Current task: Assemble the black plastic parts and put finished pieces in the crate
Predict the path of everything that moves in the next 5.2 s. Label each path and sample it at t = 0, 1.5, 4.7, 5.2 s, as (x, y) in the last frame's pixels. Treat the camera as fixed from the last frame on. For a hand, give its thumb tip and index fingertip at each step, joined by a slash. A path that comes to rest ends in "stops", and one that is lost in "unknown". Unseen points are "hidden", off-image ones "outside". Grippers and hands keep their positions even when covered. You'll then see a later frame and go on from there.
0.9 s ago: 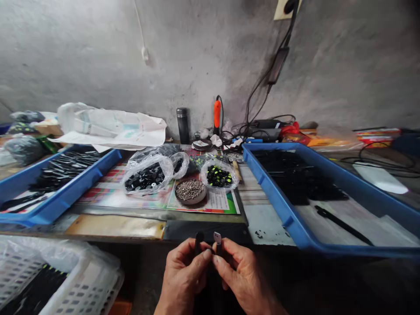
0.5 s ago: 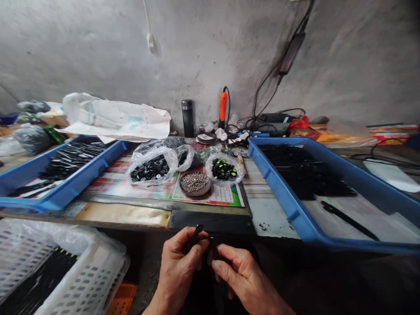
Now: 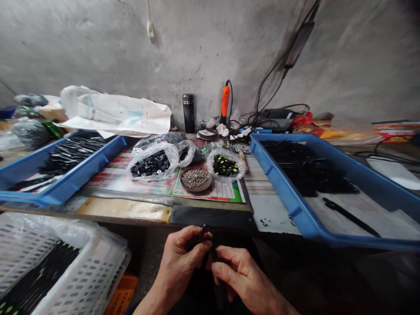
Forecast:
black plastic arm with round head: (203, 233) (205, 249) hidden hidden
left hand: (213, 242)/(212, 241) (209, 252)/(209, 262) unknown
right hand: (211, 264)/(216, 279) (210, 267)/(204, 253) (164, 165)/(167, 164) (163, 153)/(165, 155)

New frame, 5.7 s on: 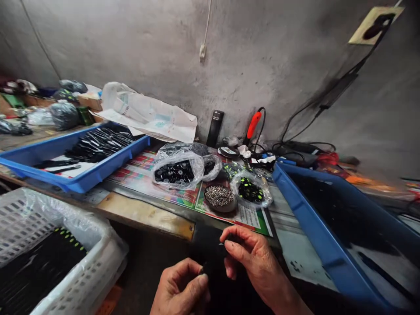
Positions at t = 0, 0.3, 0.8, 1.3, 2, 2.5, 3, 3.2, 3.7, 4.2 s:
black plastic arm with round head: (206, 270) (223, 285) (239, 299) (243, 302) (231, 279) (209, 254) (207, 253) (208, 256) (215, 260) (223, 270)
small round black cap: (221, 243) (233, 268) (250, 281) (249, 288) hidden hidden hidden hidden hidden hidden
left hand: (214, 275)/(207, 288) (227, 288)/(219, 302) (245, 307)/outside (251, 308)/outside (239, 284)/(228, 297) (215, 257)/(207, 271) (213, 256)/(205, 269) (214, 259)/(206, 272) (222, 265)/(214, 275) (233, 275)/(226, 283)
right hand: (224, 240)/(220, 242) (236, 259)/(231, 260) (245, 281)/(239, 283) (245, 287)/(240, 289) (235, 257)/(229, 262) (228, 213)/(223, 203) (227, 213)/(224, 211) (228, 212)/(227, 213) (230, 258)/(230, 270) (237, 269)/(233, 286)

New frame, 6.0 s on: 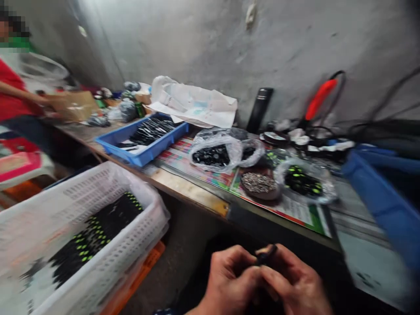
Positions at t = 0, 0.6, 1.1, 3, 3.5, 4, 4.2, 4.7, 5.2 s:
black plastic arm with round head: (262, 257) (266, 258) (277, 280) hidden hidden hidden (270, 245) (288, 268) (295, 273)
small black and green cap: hidden hidden hidden hidden hidden (305, 211) (295, 250) (293, 274) (298, 278)
left hand: (273, 270)/(260, 278) (276, 271)/(265, 283) (284, 283)/(271, 293) unknown
right hand: (257, 268)/(256, 260) (260, 264)/(266, 271) (282, 258)/(272, 278) (318, 205)/(311, 210) (308, 189)/(306, 188) (310, 208)/(300, 209) (298, 247)/(288, 244) (298, 278)/(293, 282) (297, 280)/(299, 282)

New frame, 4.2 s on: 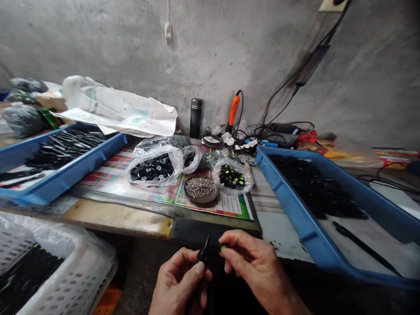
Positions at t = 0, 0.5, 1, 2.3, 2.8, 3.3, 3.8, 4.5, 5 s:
black plastic arm with round head: (203, 255) (218, 273) (223, 275) (224, 275) (221, 275) (216, 273) (215, 269) (214, 269) (210, 269)
small black and green cap: (223, 249) (222, 277) (226, 279) (227, 279) (224, 278) (218, 275) (217, 271) (216, 271) (212, 271)
left hand: (209, 262)/(203, 265) (225, 282)/(219, 280) (232, 286)/(227, 284) (229, 283)/(228, 284) (227, 284)/(225, 284) (219, 283)/(220, 281) (219, 282)/(219, 278) (219, 282)/(218, 276) (214, 281)/(214, 274)
right hand: (225, 246)/(219, 245) (225, 279)/(223, 285) (225, 282)/(227, 283) (237, 283)/(231, 280) (234, 286)/(228, 274) (226, 285)/(221, 272) (220, 281)/(221, 269) (223, 279)/(221, 273) (218, 278)/(215, 271)

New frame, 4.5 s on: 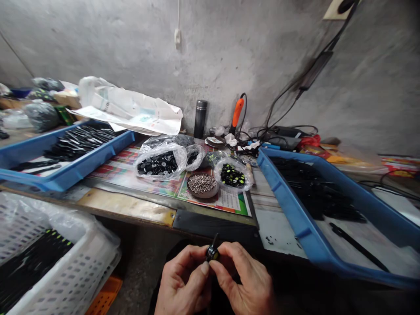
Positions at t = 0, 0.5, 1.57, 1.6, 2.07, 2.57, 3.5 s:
black plastic arm with round head: (212, 252) (208, 252) (204, 254) (204, 254) (203, 253) (202, 255) (198, 254)
small black and green cap: (214, 254) (210, 253) (207, 255) (207, 256) (204, 254) (204, 257) (200, 256)
left hand: (216, 260)/(215, 259) (212, 259)/(212, 258) (208, 261)/(209, 261) (208, 261)/(209, 261) (206, 263)/(208, 261) (207, 268)/(207, 266) (202, 267)/(203, 264)
right hand: (219, 259)/(218, 256) (215, 258)/(213, 254) (216, 242)/(219, 220) (216, 242)/(219, 220) (204, 253)/(215, 227) (205, 257)/(207, 261) (198, 259)/(202, 265)

